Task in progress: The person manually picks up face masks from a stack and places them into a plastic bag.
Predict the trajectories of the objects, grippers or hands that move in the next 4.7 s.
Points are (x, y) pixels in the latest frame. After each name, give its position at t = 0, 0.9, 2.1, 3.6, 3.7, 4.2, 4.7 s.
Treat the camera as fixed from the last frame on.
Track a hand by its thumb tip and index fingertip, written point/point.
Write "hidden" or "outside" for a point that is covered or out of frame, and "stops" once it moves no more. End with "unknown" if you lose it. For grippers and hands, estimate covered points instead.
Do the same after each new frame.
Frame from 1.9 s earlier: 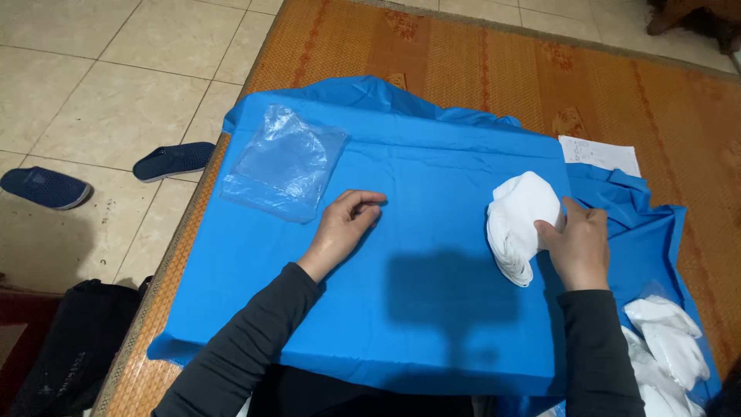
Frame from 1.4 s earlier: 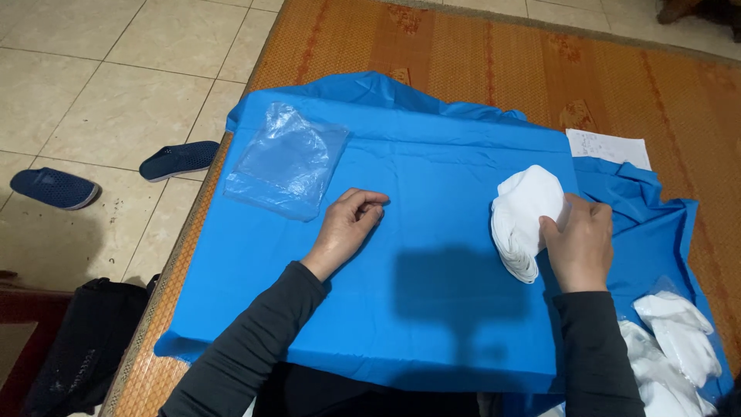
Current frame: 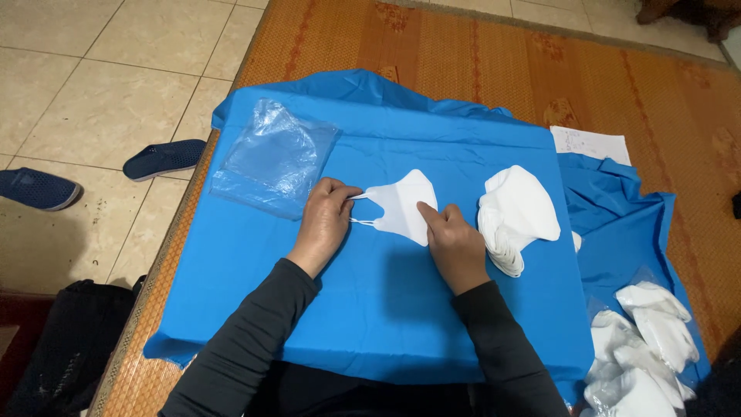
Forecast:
white face mask: (526, 205) (520, 205) (411, 198) (410, 210) stops
white face mask: hidden hidden (521, 205) (521, 205) (521, 205) (522, 202) (446, 198)
left hand: (351, 202)/(359, 193) (363, 201)/(357, 189) (362, 201)/(365, 177) (361, 196)/(356, 187) (362, 195)/(357, 187) (363, 196)/(357, 186) (380, 216)/(379, 171)
right hand: (431, 221)/(423, 205) (524, 225)/(554, 193) (437, 211)/(448, 181) (532, 215)/(560, 188) (531, 216)/(560, 189) (533, 217)/(554, 195) (484, 209)/(485, 198)

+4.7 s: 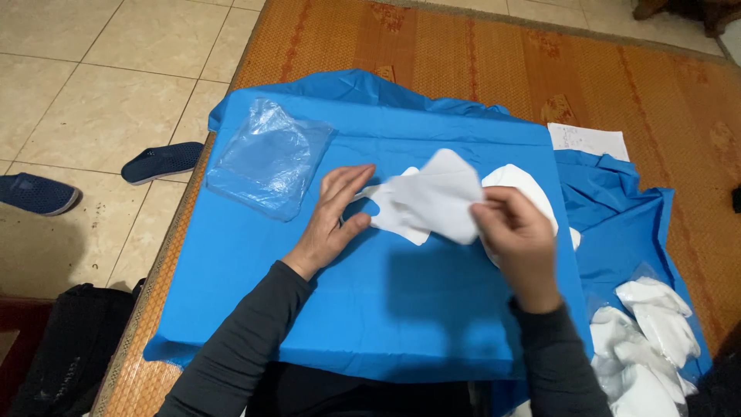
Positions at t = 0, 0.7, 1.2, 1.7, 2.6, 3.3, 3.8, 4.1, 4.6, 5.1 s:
white face mask: (440, 197) (406, 203) (402, 205) (402, 206) (402, 206) (402, 206) (402, 206) hidden hidden hidden
white face mask: (521, 189) (521, 189) (521, 189) (521, 189) (521, 189) (516, 199) (474, 197) (408, 196) (398, 204) (400, 206)
left hand: (374, 216)/(372, 172) (353, 200)/(356, 187) (348, 201)/(354, 192) (360, 198)/(351, 184) (357, 193)/(352, 182) (360, 195)/(353, 183) (376, 213)/(372, 177) (364, 200)/(360, 165) (353, 204)/(357, 186) (351, 204)/(354, 189)
right hand: (478, 208)/(479, 196) (430, 212)/(437, 183) (425, 214)/(419, 199) (433, 219)/(441, 187) (522, 215)/(550, 194) (520, 216)/(542, 185) (510, 203)/(515, 198) (439, 211)/(444, 184) (423, 213)/(419, 198) (424, 215)/(422, 199)

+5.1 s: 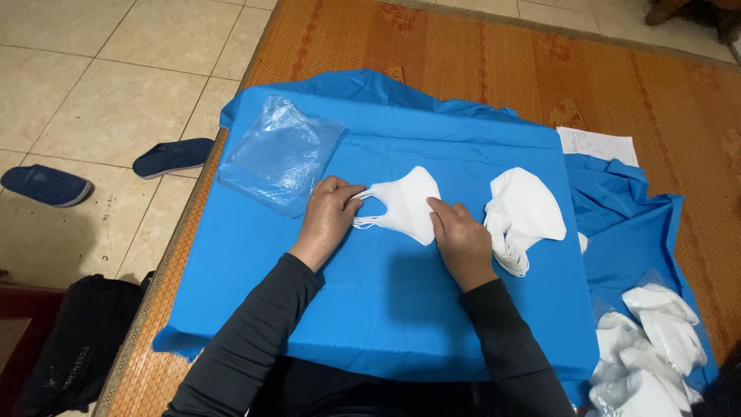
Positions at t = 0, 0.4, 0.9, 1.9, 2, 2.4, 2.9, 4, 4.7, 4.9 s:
white face mask: (530, 206) (530, 206) (530, 206) (425, 194) (420, 193) (412, 202) (409, 205) (412, 204) (412, 204) hidden
white face mask: hidden hidden hidden (531, 205) (531, 205) (531, 205) (531, 205) (524, 205) (516, 188) (457, 191)
left hand: (360, 203)/(363, 188) (367, 200)/(359, 184) (365, 190)/(360, 181) (380, 216)/(378, 164) (373, 201)/(371, 164) (363, 193)/(367, 177) (359, 202)/(366, 186) (367, 189)/(362, 177) (372, 195)/(367, 176) (379, 207)/(379, 167)
right hand: (433, 214)/(431, 199) (461, 206)/(462, 190) (525, 222)/(563, 192) (460, 208)/(455, 193) (451, 207)/(451, 179) (437, 211)/(442, 184) (431, 216)/(424, 202) (534, 214)/(557, 196) (551, 193)/(563, 191) (500, 204)/(508, 182)

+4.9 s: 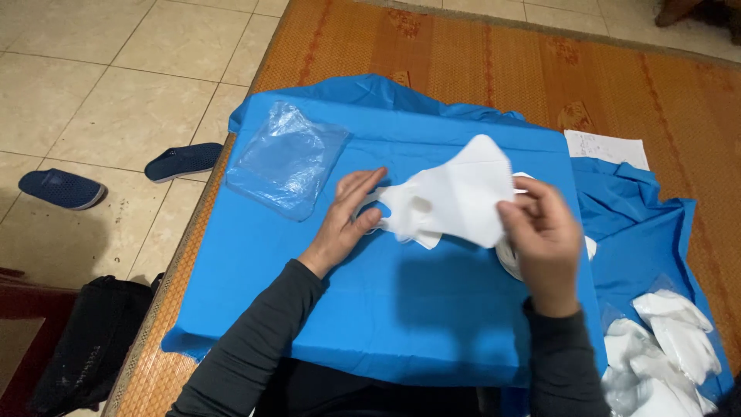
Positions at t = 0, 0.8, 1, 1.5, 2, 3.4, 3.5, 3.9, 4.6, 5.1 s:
white face mask: (460, 195) (416, 207) (414, 208) (414, 208) (414, 208) (414, 208) (414, 208) hidden hidden hidden
white face mask: hidden (533, 210) (533, 210) (533, 210) (533, 210) (533, 213) (528, 210) (423, 201) (414, 207) (416, 208)
left hand: (382, 211)/(382, 172) (365, 205)/(370, 188) (361, 205)/(369, 190) (371, 203)/(366, 184) (365, 193)/(363, 182) (375, 201)/(372, 183) (375, 202)/(373, 181) (384, 217)/(380, 174) (366, 207)/(370, 188) (370, 196)/(365, 181)
right hand: (503, 207)/(511, 185) (439, 215)/(443, 189) (435, 214)/(437, 192) (443, 220)/(445, 198) (536, 224)/(571, 192) (564, 215)/(574, 212) (564, 213)/(574, 209) (460, 212)/(462, 187) (437, 215)/(433, 200) (482, 215)/(485, 192)

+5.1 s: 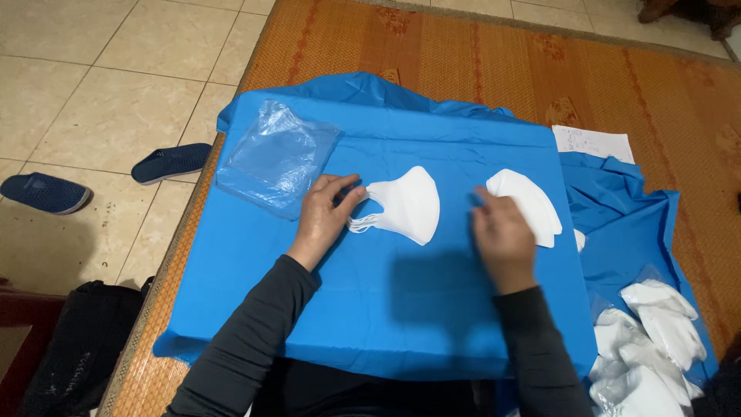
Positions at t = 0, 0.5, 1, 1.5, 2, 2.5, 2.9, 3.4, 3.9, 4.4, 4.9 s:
white face mask: (527, 206) (518, 206) (504, 212) (419, 198) (409, 204) (409, 205) (411, 204) (411, 204) (411, 204) (411, 204) hidden
white face mask: hidden hidden (530, 202) (530, 202) (530, 202) (530, 202) (530, 202) (530, 202) (522, 202) (503, 199) (414, 195)
right hand: (476, 211)/(479, 189) (523, 225)/(554, 192) (533, 215)/(534, 200) (445, 211)/(458, 177) (432, 210)/(436, 185) (432, 213)/(428, 198) (490, 205)/(496, 183) (527, 224)/(563, 191) (526, 226)/(555, 192) (543, 204)/(546, 198) (443, 210)/(455, 178)

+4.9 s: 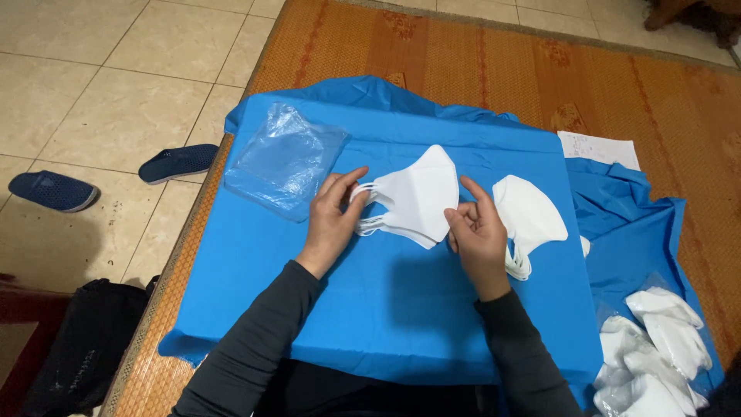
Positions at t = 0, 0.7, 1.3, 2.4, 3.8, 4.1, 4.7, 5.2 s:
white face mask: (533, 211) (533, 211) (533, 211) (526, 208) (418, 203) (415, 207) stops
left hand: (369, 194)/(366, 168) (366, 205)/(370, 188) (374, 204)/(366, 185) (375, 200)/(368, 187) (369, 201)/(371, 185) (368, 206)/(370, 186) (370, 204)/(364, 185) (370, 195)/(363, 183)
right hand: (448, 212)/(461, 181) (437, 216)/(437, 200) (442, 224)/(447, 197) (527, 226)/(560, 201) (443, 214)/(452, 187) (439, 215)/(442, 192) (454, 216)/(455, 197) (537, 223)/(557, 197)

